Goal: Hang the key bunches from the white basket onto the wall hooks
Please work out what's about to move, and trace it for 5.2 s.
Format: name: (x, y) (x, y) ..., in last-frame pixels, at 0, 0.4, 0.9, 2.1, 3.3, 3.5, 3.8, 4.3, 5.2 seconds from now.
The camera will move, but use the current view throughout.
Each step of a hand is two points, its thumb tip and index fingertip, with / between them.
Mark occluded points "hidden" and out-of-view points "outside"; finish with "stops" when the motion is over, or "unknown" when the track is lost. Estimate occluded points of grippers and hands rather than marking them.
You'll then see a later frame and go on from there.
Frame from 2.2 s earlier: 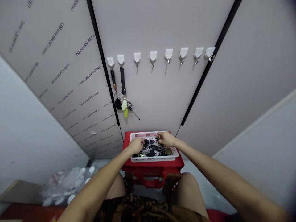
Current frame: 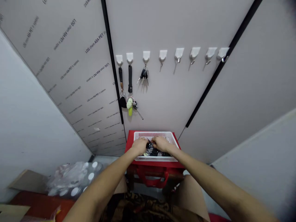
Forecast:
key bunch with silver clip: (149, 146) (149, 137) (147, 124) (158, 86) stops
bunch of wide black-headed keys: hidden hidden hidden hidden (153, 131) (152, 124) (156, 124) (174, 78) (174, 75)
left hand: (146, 149)/(149, 145) (146, 140)/(148, 140) (146, 127)/(147, 128) (156, 121)/(158, 116) (155, 134)/(154, 132) (155, 128)/(154, 125) (157, 129)/(156, 122) (174, 82)/(173, 76) (159, 135)/(161, 130)
right hand: (155, 145)/(153, 145) (156, 139)/(152, 135) (155, 130)/(155, 128) (165, 97)/(161, 95) (161, 137)/(157, 131) (160, 128)/(156, 125) (159, 125)/(157, 122) (183, 68)/(182, 73) (166, 128)/(163, 126)

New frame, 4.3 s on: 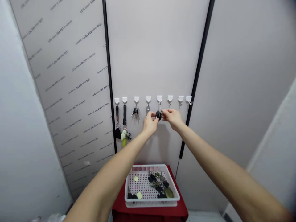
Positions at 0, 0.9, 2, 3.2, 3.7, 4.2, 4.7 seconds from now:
small bunch of black and metal keys: hidden hidden (153, 167) (171, 125) (171, 109) (169, 114) (169, 114)
large key ring with brass charm: (166, 191) (166, 191) (166, 191) (166, 191) (166, 191) (166, 191) (159, 185)
left hand: (158, 119)/(156, 115) (151, 168)/(153, 163) (151, 168)/(152, 165) (171, 127)/(172, 122) (175, 120)/(176, 112) (158, 173)/(160, 167) (145, 190)/(147, 187)
right hand: (162, 111)/(162, 114) (158, 160)/(155, 159) (154, 164)/(155, 162) (176, 119)/(175, 121) (173, 104)/(174, 106) (165, 153)/(162, 152) (157, 178)/(156, 178)

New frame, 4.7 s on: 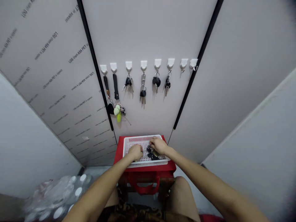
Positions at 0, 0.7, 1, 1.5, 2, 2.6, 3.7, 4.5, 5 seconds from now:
large key ring with brass charm: (153, 151) (157, 128) (164, 128) (169, 115) (179, 82) (179, 86) stops
key bunch with black fobs: hidden (150, 158) (150, 158) (150, 158) (150, 158) (150, 158) (164, 119) (185, 94) (196, 77)
left hand: (140, 155)/(143, 153) (151, 126)/(153, 123) (161, 123)/(163, 125) (170, 102)/(171, 105) (179, 89)/(181, 82) (145, 162)/(147, 158) (158, 118)/(157, 117) (185, 91)/(187, 90) (185, 92)/(188, 88)
right hand: (152, 145)/(151, 146) (159, 119)/(161, 122) (164, 116)/(166, 119) (174, 104)/(174, 107) (187, 68)/(189, 70) (154, 152)/(152, 149) (167, 118)/(164, 117) (194, 91)/(192, 94) (203, 66)/(202, 70)

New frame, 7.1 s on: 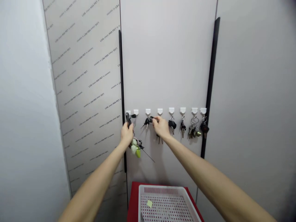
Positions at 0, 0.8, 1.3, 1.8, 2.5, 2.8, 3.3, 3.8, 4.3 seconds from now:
black fob key bunch with brown-black strap: (129, 126) (131, 113) (145, 143) (161, 181) (150, 204) stops
key bunch with green charms and black strap: (136, 144) (133, 125) (154, 159) (187, 212) (168, 209) stops
bunch of slim black-headed keys: (148, 121) (164, 178) (187, 219) outside hidden hidden hidden hidden hidden
key bunch with silver clip: (160, 137) (160, 137) (160, 137) (160, 137) (160, 131) (160, 127) (162, 144) hidden hidden
bunch of wide black-headed keys: (172, 125) (172, 125) (172, 125) (172, 125) (174, 110) (170, 154) hidden hidden hidden
small bunch of black and metal keys: (183, 127) (183, 127) (183, 127) (183, 127) (183, 127) (183, 127) (183, 126) (180, 121) hidden
left hand: (132, 124)/(133, 127) (134, 104)/(130, 111) unknown
right hand: (152, 119)/(150, 119) (165, 174)/(161, 175) (176, 212)/(173, 210) (185, 168)/(181, 161) (177, 113)/(175, 112) (174, 157)/(169, 157) (184, 125)/(185, 123) (182, 112)/(180, 115) (180, 161)/(174, 159)

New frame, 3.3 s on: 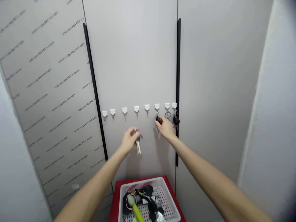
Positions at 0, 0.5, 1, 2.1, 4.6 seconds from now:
large key ring with brass charm: (168, 118) (168, 118) (168, 118) (173, 116) outside
left hand: (139, 134)/(139, 132) (133, 208)/(136, 192) (131, 210)/(131, 191) unknown
right hand: (157, 121)/(158, 118) (154, 108)/(153, 112) (153, 154)/(149, 153) (168, 101)/(168, 104) (164, 205)/(162, 209)

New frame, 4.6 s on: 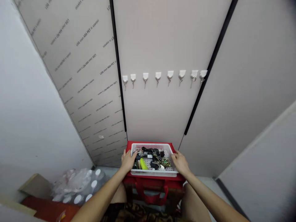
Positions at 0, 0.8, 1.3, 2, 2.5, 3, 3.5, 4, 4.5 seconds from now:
key bunch with green charms and black strap: (142, 162) (142, 162) (142, 162) (139, 156) (153, 144) (148, 148) (147, 149) (139, 124) (131, 111)
left hand: (137, 153)/(134, 152) (146, 111)/(151, 125) (143, 122)/(145, 135) (137, 144)/(136, 147) (146, 145)/(146, 149) (149, 137)/(150, 139) (146, 140)/(145, 142) (138, 113)/(140, 115) (127, 99)/(129, 102)
right hand: (172, 155)/(170, 158) (164, 111)/(160, 124) (154, 120)/(152, 133) (140, 164)/(140, 156) (157, 144)/(150, 137) (152, 142)/(150, 143) (147, 131)/(146, 135) (136, 103)/(136, 107) (124, 89)/(125, 92)

